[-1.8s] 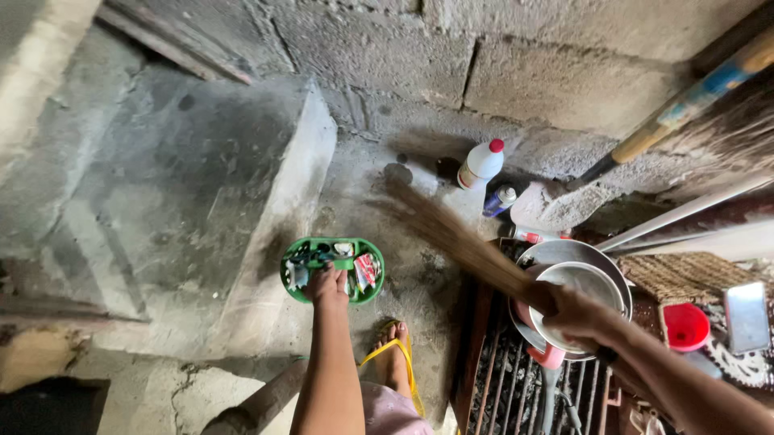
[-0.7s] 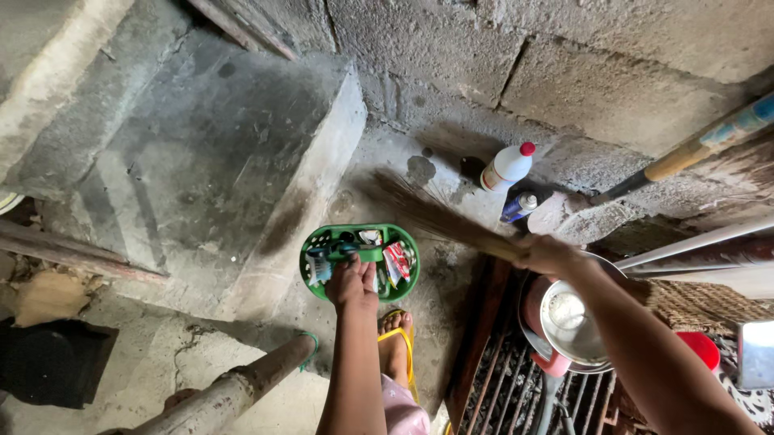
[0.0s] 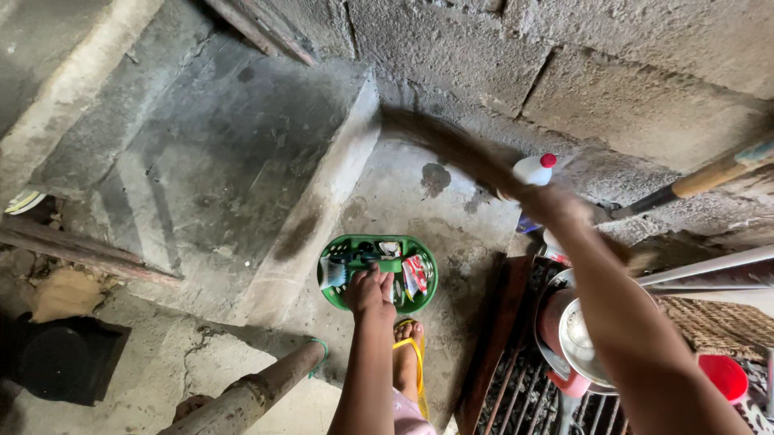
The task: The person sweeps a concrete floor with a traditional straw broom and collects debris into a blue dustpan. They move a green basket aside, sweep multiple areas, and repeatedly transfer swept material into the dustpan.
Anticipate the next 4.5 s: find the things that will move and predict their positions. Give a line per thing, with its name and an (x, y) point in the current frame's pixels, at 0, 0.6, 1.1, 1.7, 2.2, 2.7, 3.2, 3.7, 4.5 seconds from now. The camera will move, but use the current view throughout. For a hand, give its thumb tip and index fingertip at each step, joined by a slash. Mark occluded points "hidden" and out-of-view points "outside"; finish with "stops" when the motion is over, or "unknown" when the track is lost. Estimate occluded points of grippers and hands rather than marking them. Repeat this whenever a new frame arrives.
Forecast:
green plastic caddy basket: (377, 272) (377, 272) (374, 274) (367, 271) (372, 273) (364, 276) stops
straw stick broom: (502, 181) (477, 222) (476, 222) (507, 290) (483, 333) (502, 301) (499, 280) (508, 223) (477, 253)
left hand: (373, 265)/(373, 262) (373, 267)/(369, 266) (368, 268)/(367, 264) (364, 266)/(362, 262) (368, 266)/(367, 262) (358, 271)/(358, 268) stops
right hand: (532, 208)/(532, 199) (496, 244)/(490, 224) (506, 246)/(496, 227) (521, 344)/(527, 296) (510, 381)/(505, 332) (523, 347)/(516, 305) (514, 326)/(513, 289) (529, 258)/(516, 215) (529, 290)/(502, 250)

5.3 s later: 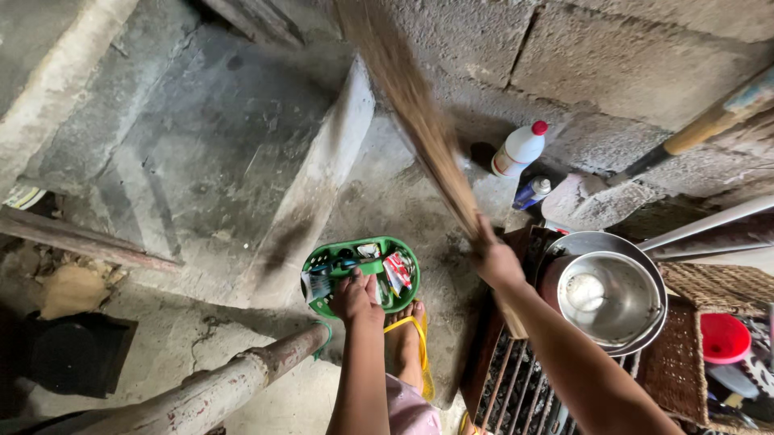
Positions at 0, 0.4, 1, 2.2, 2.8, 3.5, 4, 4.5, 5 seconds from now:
green plastic caddy basket: (360, 274) (356, 282) (361, 266) (358, 198) (449, 142) (469, 135) (450, 117) stops
straw stick broom: (445, 169) (449, 252) (474, 292) (489, 292) (563, 269) (558, 274) (549, 264) (554, 261) (543, 293)
left hand: (356, 271)/(354, 268) (350, 277)/(349, 273) (357, 263)/(358, 260) (364, 192)/(350, 185) (457, 135)/(448, 135) (475, 124)/(469, 123) (454, 127)/(450, 122) (359, 261)/(358, 239) (342, 378)/(339, 352)
right hand: (471, 256)/(482, 212) (472, 276)/(455, 251) (514, 334)/(499, 284) (531, 336)/(507, 314) (599, 286)/(581, 258) (599, 295)/(577, 263) (576, 299)/(578, 281) (617, 313)/(600, 289) (582, 356)/(570, 292)

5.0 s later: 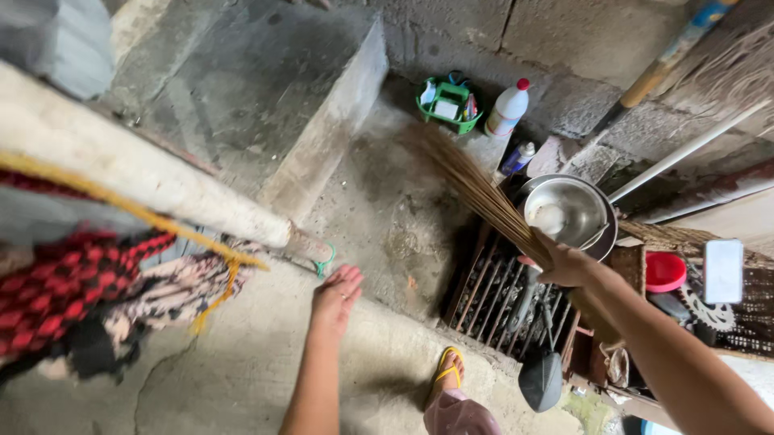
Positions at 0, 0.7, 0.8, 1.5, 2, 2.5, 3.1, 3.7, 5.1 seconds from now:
straw stick broom: (514, 230) (463, 320) (470, 317) (465, 378) (500, 417) (550, 422) outside outside outside
left hand: (349, 281)/(347, 267) (313, 414)/(314, 392) (310, 430)/(311, 407) outside/(343, 417) (397, 427)/(389, 399) (508, 433)/outside outside outside outside
right hand: (541, 276)/(536, 229) (481, 355)/(473, 309) (480, 349)/(475, 307) (487, 419)/(479, 365) outside/(508, 401) outside outside outside outside

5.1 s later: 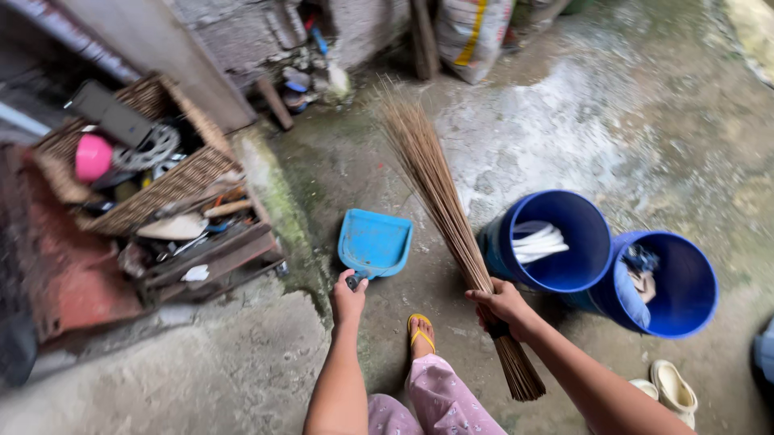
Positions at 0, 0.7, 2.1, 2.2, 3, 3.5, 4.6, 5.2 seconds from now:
straw stick broom: (462, 248) (380, 313) outside outside outside outside outside outside
blue dustpan with long black handle: (374, 244) (318, 358) outside outside outside outside outside outside
left hand: (367, 280)/(352, 270) outside outside outside outside outside outside outside
right hand: (467, 290)/(477, 294) (379, 328)/(383, 319) outside outside outside outside outside outside

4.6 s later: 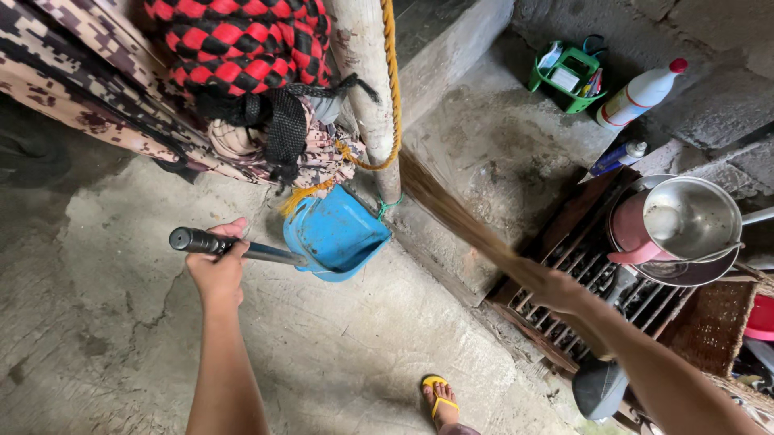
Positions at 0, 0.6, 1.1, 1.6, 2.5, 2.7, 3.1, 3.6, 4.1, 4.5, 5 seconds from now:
straw stick broom: (508, 260) (512, 261) (545, 254) (531, 285) (479, 323) (477, 340) (442, 404) (381, 355) (358, 288) (353, 315) (368, 321)
blue dustpan with long black handle: (336, 233) (332, 234) (332, 243) (330, 242) (286, 259) (289, 259) (280, 262) (282, 259) (297, 247) (292, 241) (297, 237)
left hand: (247, 243)/(238, 230) (238, 234)/(228, 225) (240, 243)/(227, 234) (250, 235)/(239, 225) (236, 237)/(228, 227) (238, 238)/(229, 229) (235, 241)/(228, 231) (245, 242)/(237, 232) (254, 234)/(246, 223) (251, 229)/(241, 219) (256, 228)/(247, 218)
right hand: (533, 301)/(525, 260) (542, 308)/(532, 268) (558, 301)/(550, 255) (582, 335)/(563, 321) (454, 374)/(463, 359) (449, 393)/(451, 378) outside/(453, 417) (381, 390)/(381, 326) (348, 289)/(376, 245) (345, 327)/(366, 278) (351, 332)/(376, 281)

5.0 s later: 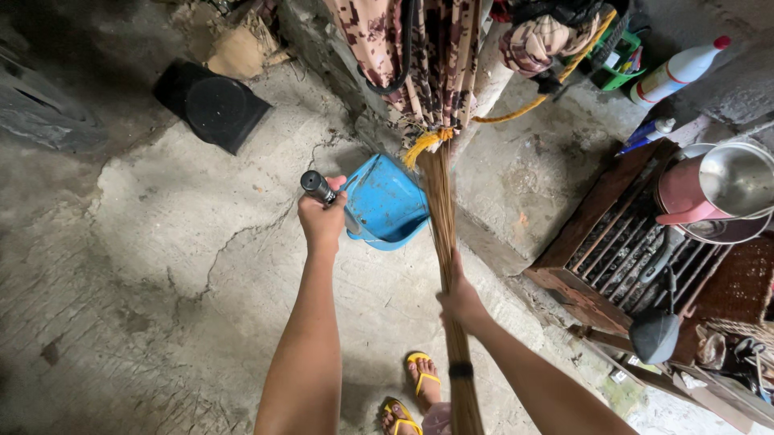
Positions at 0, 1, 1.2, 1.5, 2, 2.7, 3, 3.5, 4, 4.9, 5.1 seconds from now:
straw stick broom: (451, 284) (474, 278) (462, 291) (464, 250) (447, 283) (447, 295) (449, 303) (519, 331) (483, 344) (493, 342) (564, 319)
blue dustpan with long black handle: (386, 203) (391, 206) (384, 210) (382, 208) (369, 210) (373, 211) (372, 212) (378, 215) (397, 228) (386, 219) (390, 225)
left hand: (344, 194)/(337, 184) (346, 201)/(339, 192) (345, 201)/(337, 192) (339, 204)/(333, 195) (335, 197)/(329, 188) (339, 209)/(333, 203) (338, 213)/(332, 206) (338, 221)/(332, 215) (348, 242)/(340, 239) stops
right hand: (437, 295)/(456, 247) (456, 285)/(462, 248) (455, 292)/(453, 253) (453, 252)/(460, 239) (437, 285)/(444, 255) (433, 286)/(444, 244) (436, 295)/(445, 253) (509, 344)/(517, 312) (480, 359)/(484, 320) (484, 341)/(486, 305) (546, 311)/(540, 298)

